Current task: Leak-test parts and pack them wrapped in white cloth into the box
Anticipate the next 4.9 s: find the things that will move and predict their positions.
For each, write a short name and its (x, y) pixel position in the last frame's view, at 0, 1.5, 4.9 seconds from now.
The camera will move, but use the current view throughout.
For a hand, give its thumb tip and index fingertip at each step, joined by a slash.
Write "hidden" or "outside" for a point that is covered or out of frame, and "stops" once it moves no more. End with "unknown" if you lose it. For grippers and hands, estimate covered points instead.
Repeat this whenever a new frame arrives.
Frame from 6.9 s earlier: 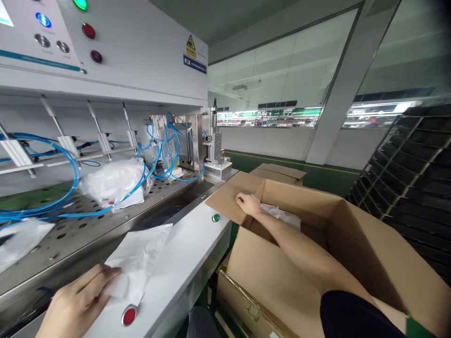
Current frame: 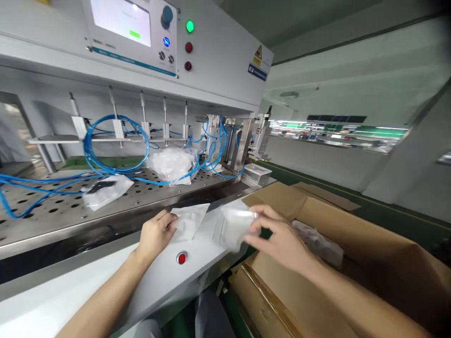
white cloth pouch: (187, 222) (200, 215) (217, 259)
clear plastic tray part: (233, 226) (221, 242) hidden
left hand: (170, 221)/(175, 220) (187, 233)/(195, 227) (213, 253)/(207, 237)
right hand: (246, 235)/(252, 235) (231, 254)/(236, 258) unknown

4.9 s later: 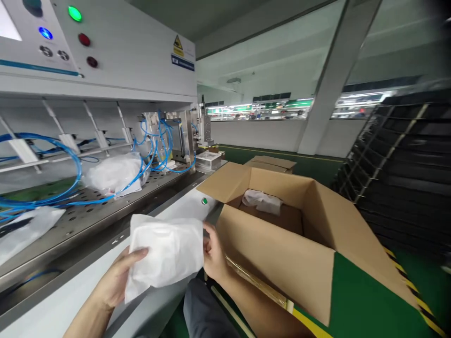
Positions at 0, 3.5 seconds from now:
open cardboard box: (278, 225) (261, 209)
left hand: (153, 249)/(157, 236) (141, 240)/(141, 238)

